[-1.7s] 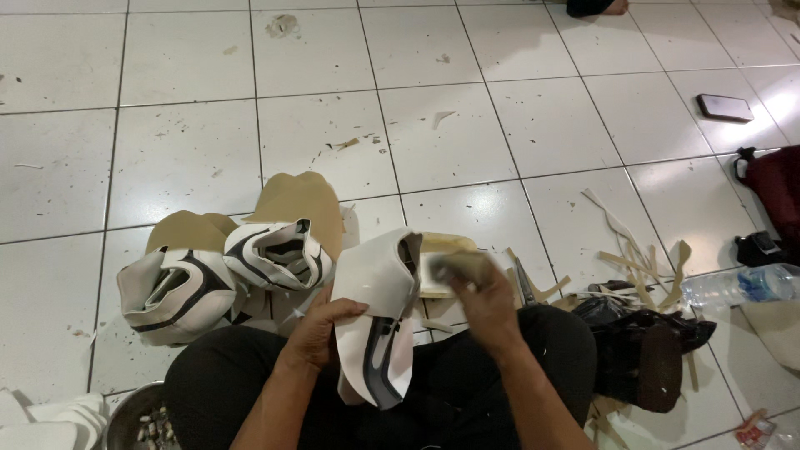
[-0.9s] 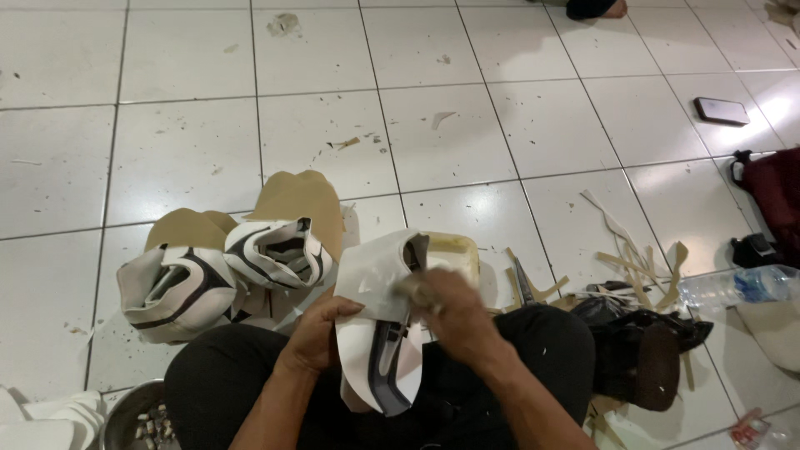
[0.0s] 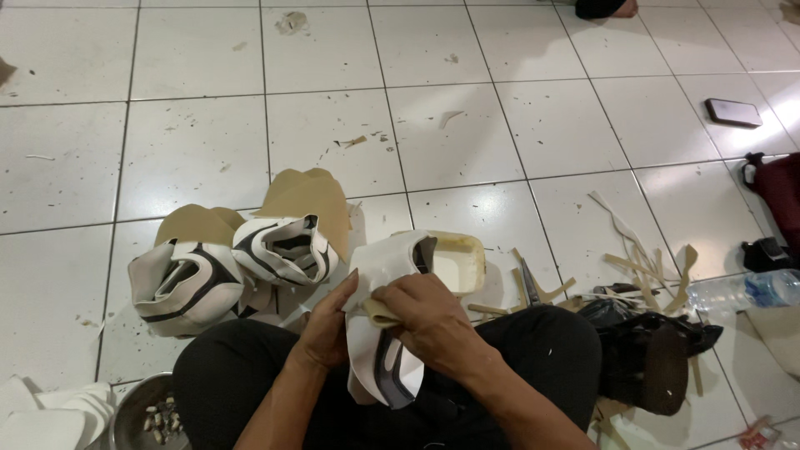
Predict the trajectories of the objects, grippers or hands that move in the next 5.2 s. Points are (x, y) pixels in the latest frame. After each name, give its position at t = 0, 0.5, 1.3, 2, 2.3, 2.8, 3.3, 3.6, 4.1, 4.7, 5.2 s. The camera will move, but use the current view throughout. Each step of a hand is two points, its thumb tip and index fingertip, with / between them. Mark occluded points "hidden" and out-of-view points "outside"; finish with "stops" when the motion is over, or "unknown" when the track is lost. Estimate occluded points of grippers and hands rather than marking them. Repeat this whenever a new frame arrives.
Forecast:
white shoe upper with black trim: (379, 328) (383, 317) (378, 329) (368, 298) (375, 297) (394, 294) (404, 300) (407, 298) (383, 241) (402, 271) (402, 277)
folded tan glue applicator: (381, 311) (423, 324) (390, 308) (455, 252) (445, 269) (456, 276) (459, 254) (452, 260) (455, 253) (495, 249) (457, 299)
left hand: (358, 281)/(386, 280) (355, 280)/(386, 276) (363, 285)/(386, 284) (338, 283)/(353, 251) (363, 276)/(372, 262) (398, 272)/(406, 264) (405, 278)/(410, 267) (407, 275)/(410, 270) (367, 270)/(378, 230) (391, 258)/(401, 264) (389, 266)/(400, 265)
right hand: (383, 329)/(376, 302) (429, 341)/(418, 320) (395, 322)/(385, 318) (443, 269)/(456, 257) (453, 287)/(451, 280) (436, 283)/(435, 262) (451, 264)/(450, 241) (446, 282)/(440, 256) (448, 270)/(453, 259) (483, 260)/(485, 246) (451, 309)/(441, 300)

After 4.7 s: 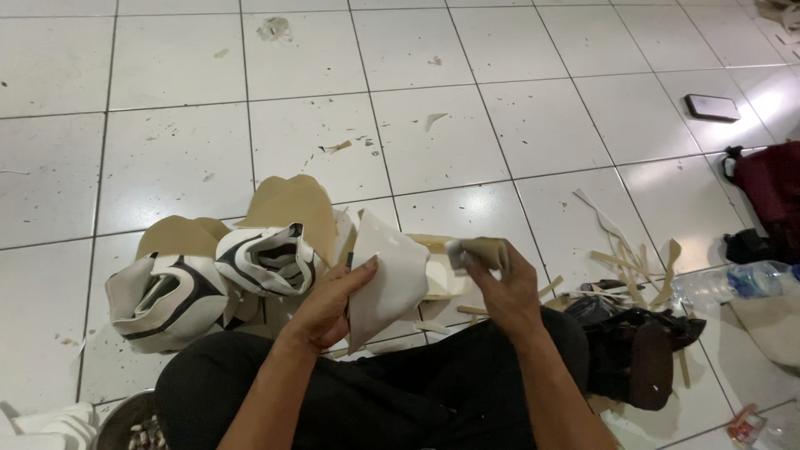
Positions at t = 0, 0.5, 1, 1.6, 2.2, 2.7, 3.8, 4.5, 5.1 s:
white shoe upper with black trim: (386, 279) (386, 284) (390, 286) (384, 287) (379, 303) (383, 296) (384, 299) (382, 306) (378, 311)
folded tan glue applicator: (478, 254) (440, 306) (414, 335) (442, 258) (447, 268) (424, 307) (418, 351) (404, 330) (431, 272)
left hand: (374, 266)/(385, 271) (373, 274)/(385, 272) (387, 282)/(395, 281) (364, 293)/(376, 275) (384, 308)/(382, 293) (374, 325)/(384, 295) (374, 318)/(383, 297) (377, 306)/(388, 298) (374, 302)/(370, 303)
right hand: (466, 265)/(468, 250) (435, 316)/(424, 307) (411, 346)/(402, 326) (433, 274)/(440, 261) (449, 292)/(450, 277) (419, 331)/(410, 316) (427, 366)/(407, 348) (413, 353)/(394, 330) (439, 281)/(441, 290)

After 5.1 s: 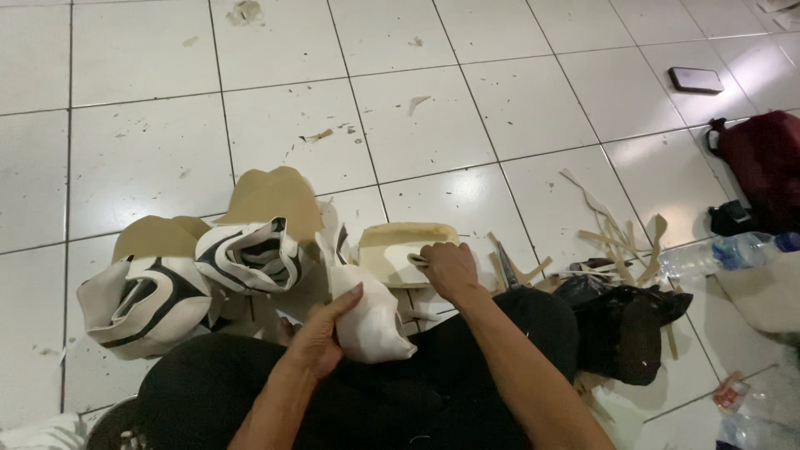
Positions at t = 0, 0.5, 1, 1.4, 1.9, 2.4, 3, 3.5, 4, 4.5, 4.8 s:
white shoe upper with black trim: (365, 304) (348, 271) (356, 272) (365, 276) (356, 271) (363, 274) (360, 272) (345, 266) (338, 263) (345, 265) (338, 263)
folded tan glue applicator: (419, 260) (442, 255) (416, 293) (436, 257) (415, 314) (414, 264) (410, 256) (388, 277) (402, 306) (410, 309) (428, 302)
left hand: (360, 295)/(357, 296) (350, 298)/(355, 293) (348, 310)/(341, 318) (349, 321)/(346, 321) (350, 314)/(348, 319) (376, 347)/(382, 307) (371, 342)/(372, 305) (361, 304)/(380, 297) (325, 282)/(360, 271) (332, 289)/(360, 278) (326, 286)/(347, 272)
right hand: (427, 269)/(430, 278) (431, 263)/(433, 253) (408, 310)/(401, 294) (423, 275)/(421, 256) (405, 330)/(401, 313) (404, 271)/(401, 254) (398, 264)/(403, 257) (386, 292)/(381, 265) (389, 318)/(390, 299) (394, 314)/(401, 303) (419, 324)/(410, 303)

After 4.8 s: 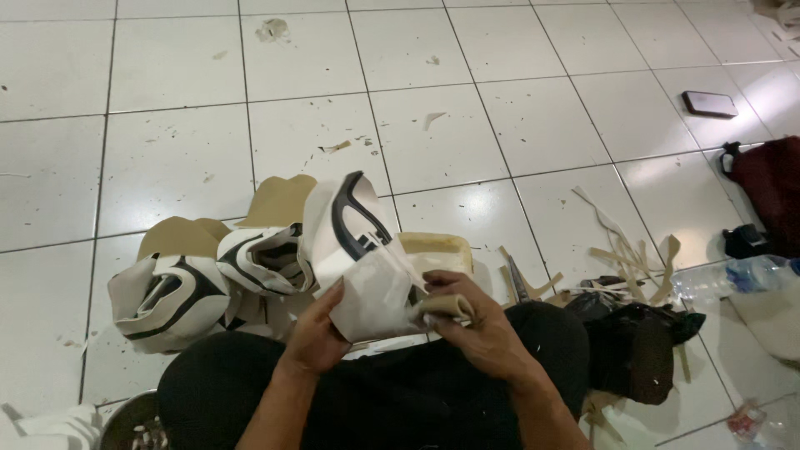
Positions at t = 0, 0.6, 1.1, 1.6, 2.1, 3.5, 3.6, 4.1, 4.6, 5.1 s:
white shoe upper with black trim: (362, 262) (442, 242) (533, 193) (546, 199) stops
folded tan glue applicator: (444, 307) (510, 271) (559, 226) (497, 261) (431, 340) (423, 283) (434, 274) (447, 269) (433, 266) (444, 255)
white, black and tan shoe upper: (269, 245) (269, 245) (269, 245) (274, 246) (362, 250) (376, 329) (365, 319) (348, 304) (354, 312) (358, 308)
left hand: (343, 290)/(362, 278) (363, 308)/(383, 263) (392, 316)/(400, 296) (291, 292)/(288, 299) (334, 297)/(341, 262) (373, 331)/(371, 322) (351, 309)/(352, 316) (343, 304)/(341, 292) (353, 322)/(347, 296) (357, 322)/(355, 296)
right hand: (434, 328)/(426, 308) (498, 284)/(498, 252) (553, 239)/(552, 222) (487, 272)/(494, 255) (414, 346)/(416, 324) (407, 301)/(408, 279) (417, 294)/(408, 284) (443, 284)/(440, 274) (430, 277)/(441, 284) (439, 265)/(444, 268)

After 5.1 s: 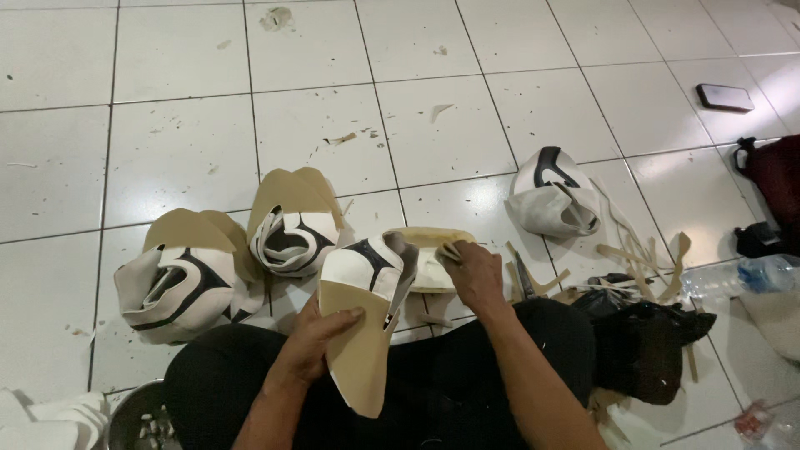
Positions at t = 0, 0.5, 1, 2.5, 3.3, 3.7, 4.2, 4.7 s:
folded tan glue applicator: (449, 252) (405, 296) (405, 290) (436, 265) (439, 269) (466, 255) (426, 289) (401, 295)
white, black and tan shoe upper: (361, 306) (365, 308) (365, 308) (365, 322) (359, 331) stops
left hand: (360, 319)/(358, 293) (364, 324)/(365, 300) (373, 329)/(372, 300) (360, 336)/(359, 307) (348, 304)/(355, 303) (341, 306)/(350, 302) (336, 301)/(350, 293) (341, 302)/(356, 294)
right hand: (444, 262)/(448, 265) (396, 311)/(396, 294) (394, 307)/(396, 284) (425, 272)/(428, 262) (443, 281)/(451, 284) (455, 262)/(454, 253) (417, 298)/(415, 274) (402, 310)/(394, 290)

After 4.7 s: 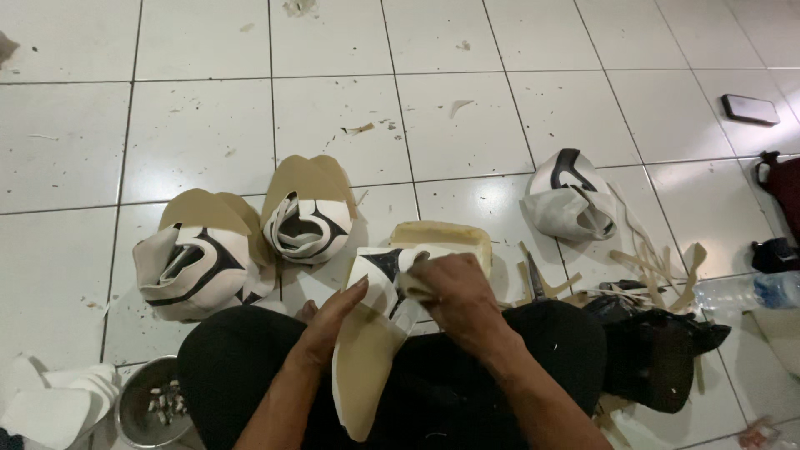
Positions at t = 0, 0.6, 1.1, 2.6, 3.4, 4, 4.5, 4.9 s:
folded tan glue applicator: (416, 288) (404, 273) (445, 260) (424, 309) (448, 260) (491, 251) (456, 284) (445, 269)
white, black and tan shoe upper: (371, 324) (376, 324) (367, 282) (398, 295) (391, 272) (401, 271) (402, 276) (407, 286)
left hand: (354, 291)/(368, 284) (362, 287)/(377, 287) (359, 268)/(372, 256) (416, 244)/(407, 251) (387, 260)/(392, 258) (400, 275)/(405, 269) (399, 282)/(404, 276) (406, 267)/(410, 266)
right hand: (416, 303)/(410, 281) (406, 288)/(402, 273) (455, 274)/(451, 270) (426, 319)/(412, 296) (453, 274)/(456, 272) (473, 258)/(478, 242) (450, 295)/(444, 275) (441, 279)/(437, 259)

